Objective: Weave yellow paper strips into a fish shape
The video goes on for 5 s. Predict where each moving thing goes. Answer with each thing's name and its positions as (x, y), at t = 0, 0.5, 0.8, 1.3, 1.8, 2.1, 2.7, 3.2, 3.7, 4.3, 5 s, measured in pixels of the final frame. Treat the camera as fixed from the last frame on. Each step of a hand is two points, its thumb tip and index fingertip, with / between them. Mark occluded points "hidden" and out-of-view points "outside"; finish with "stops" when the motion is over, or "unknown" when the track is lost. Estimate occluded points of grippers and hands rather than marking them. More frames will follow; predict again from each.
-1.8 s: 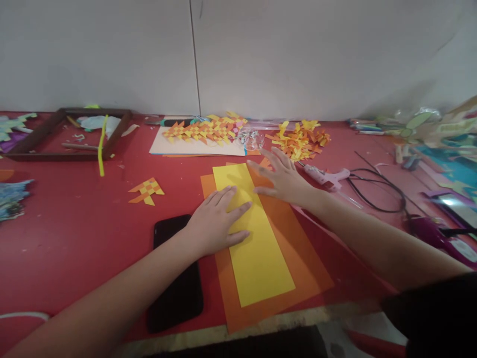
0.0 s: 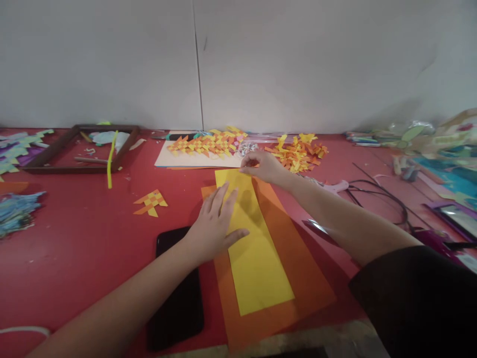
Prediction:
yellow paper sheet: (253, 242) (252, 257) (262, 254) (248, 262) (264, 282) (267, 296) (276, 273) (269, 290) (270, 294) (264, 290) (252, 255)
left hand: (249, 232)/(236, 192) (235, 202)/(221, 187) (235, 201)/(234, 195) (231, 204)/(232, 200) (216, 186)/(217, 184) (245, 208)/(241, 184) (234, 186)/(221, 193) (248, 227)/(240, 217) (247, 212)/(240, 213) (246, 204)/(240, 204) (222, 178)/(216, 180)
right hand: (239, 170)/(242, 170) (252, 171)/(255, 169) (265, 161)/(245, 173) (256, 167)/(255, 177) (250, 194)/(253, 197) (249, 194)/(246, 195) (271, 190)/(241, 211) (245, 204)/(249, 207) (246, 208)/(248, 210) (247, 203)/(249, 205) (248, 207)/(251, 208)

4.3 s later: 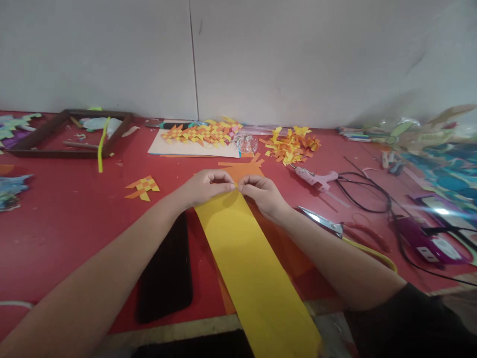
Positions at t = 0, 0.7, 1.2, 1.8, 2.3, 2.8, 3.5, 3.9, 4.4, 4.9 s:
yellow paper sheet: (252, 268) (242, 236) (226, 195) (252, 262) (249, 270) (211, 194) (231, 206) (241, 251) (239, 254) (216, 205)
left hand: (238, 189)/(232, 190) (215, 164)/(209, 167) (185, 142)/(182, 149) (239, 184)/(233, 186) (243, 188)/(236, 190) (179, 136)/(180, 142) (225, 164)/(219, 170) (229, 174)/(224, 176) (230, 174)/(225, 177) (186, 145)/(182, 149)
right hand: (239, 188)/(241, 190) (240, 193)/(242, 194) (253, 185)/(255, 187) (240, 182)/(243, 184) (241, 185)/(243, 187) (240, 197)/(241, 198) (240, 182)/(242, 169) (238, 182)/(241, 186) (237, 187)/(240, 190) (239, 195)/(241, 196)

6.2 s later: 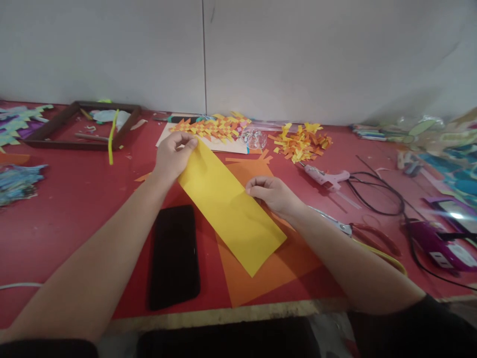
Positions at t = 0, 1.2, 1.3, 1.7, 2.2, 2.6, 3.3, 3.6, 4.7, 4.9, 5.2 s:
yellow paper sheet: (227, 206) (223, 198) (220, 195) (214, 182) (245, 196) (259, 224) (260, 240) (285, 247) (248, 269) (246, 272) (244, 271)
left hand: (195, 142)/(194, 144) (233, 177)/(232, 183) (230, 173)/(230, 179) (222, 161)/(222, 168) (220, 132)/(224, 152) (244, 190)/(245, 188) (232, 169)/(237, 163) (236, 166)/(230, 171) (247, 189)/(240, 190) (244, 187)/(238, 191) (243, 186)/(238, 188)
right hand: (247, 192)/(248, 193) (254, 191)/(253, 193) (255, 191)/(255, 192) (263, 187)/(265, 187) (270, 161)/(264, 170) (259, 167)/(261, 166) (250, 186)/(245, 180) (250, 178)/(244, 181) (246, 184)/(247, 187) stops

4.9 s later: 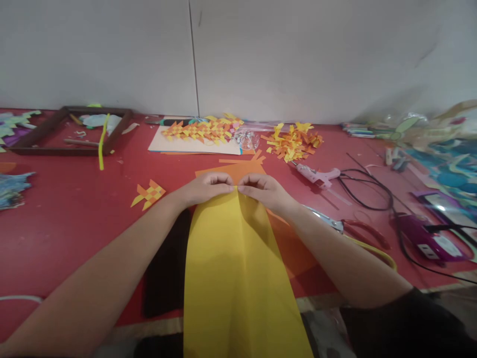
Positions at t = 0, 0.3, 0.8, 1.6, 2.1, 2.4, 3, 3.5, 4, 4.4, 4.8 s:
yellow paper sheet: (240, 272) (238, 272) (239, 272) (237, 255) (236, 250) (236, 251) (242, 241) (246, 233) stops
left hand: (236, 188)/(231, 193) (236, 187)/(231, 190) (236, 186)/(230, 188) (216, 185)/(211, 190) (215, 184)/(210, 191) (215, 184)/(209, 189) (195, 162)/(196, 148) (206, 176)/(207, 156) (215, 188)/(219, 183) (215, 187)/(216, 181) (215, 185)/(216, 180)
right hand: (236, 188)/(238, 190) (236, 188)/(239, 191) (237, 188)/(240, 189) (252, 187)/(258, 186) (255, 185)/(259, 187) (255, 186)/(260, 186) (259, 183)/(258, 178) (264, 178)/(264, 175) (261, 181)/(261, 178) stops

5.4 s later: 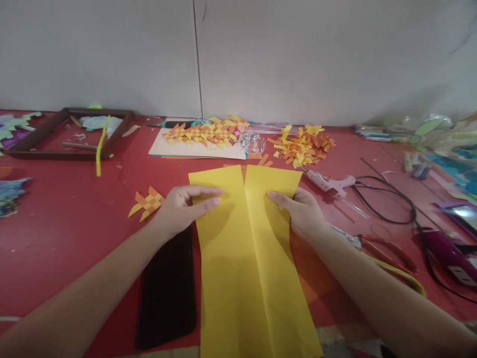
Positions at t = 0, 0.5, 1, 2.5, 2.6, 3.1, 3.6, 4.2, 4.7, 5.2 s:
yellow paper sheet: (250, 251) (251, 249) (251, 248) (246, 230) (245, 229) (247, 218) (244, 213) (249, 210) (246, 205) (245, 200)
right hand: (269, 193)/(268, 189) (271, 192)/(269, 188) (273, 190)/(272, 187) (273, 191)/(272, 185) (273, 191)/(273, 186) (281, 183)/(280, 179) (272, 191)/(270, 187) (282, 182)/(282, 176) (276, 189)/(273, 185) (275, 195)/(284, 169)

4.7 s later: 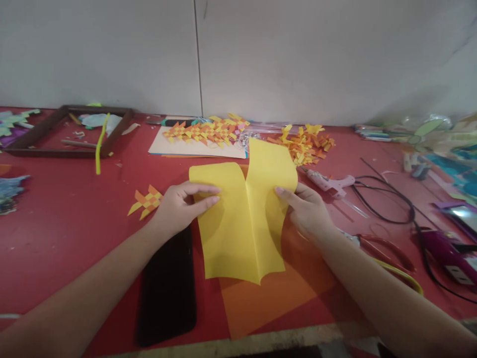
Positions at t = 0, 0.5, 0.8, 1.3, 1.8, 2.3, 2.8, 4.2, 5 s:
yellow paper sheet: (246, 204) (245, 199) (243, 199) (243, 199) (247, 197) (247, 198) (247, 200) (253, 187) (253, 185)
left hand: (219, 197)/(218, 191) (217, 197)/(215, 185) (218, 198)/(218, 193) (217, 197)/(217, 190) (219, 205)/(219, 184) (218, 199)/(219, 194) (219, 198)/(218, 193) (222, 207)/(216, 181) (218, 205)/(213, 178)
right hand: (276, 188)/(273, 184) (275, 194)/(284, 168) (280, 188)/(278, 184) (282, 188)/(280, 181) (276, 195)/(282, 174) (282, 189)/(279, 187) (285, 190)/(283, 188) (302, 179)/(295, 175) (307, 175)/(303, 174)

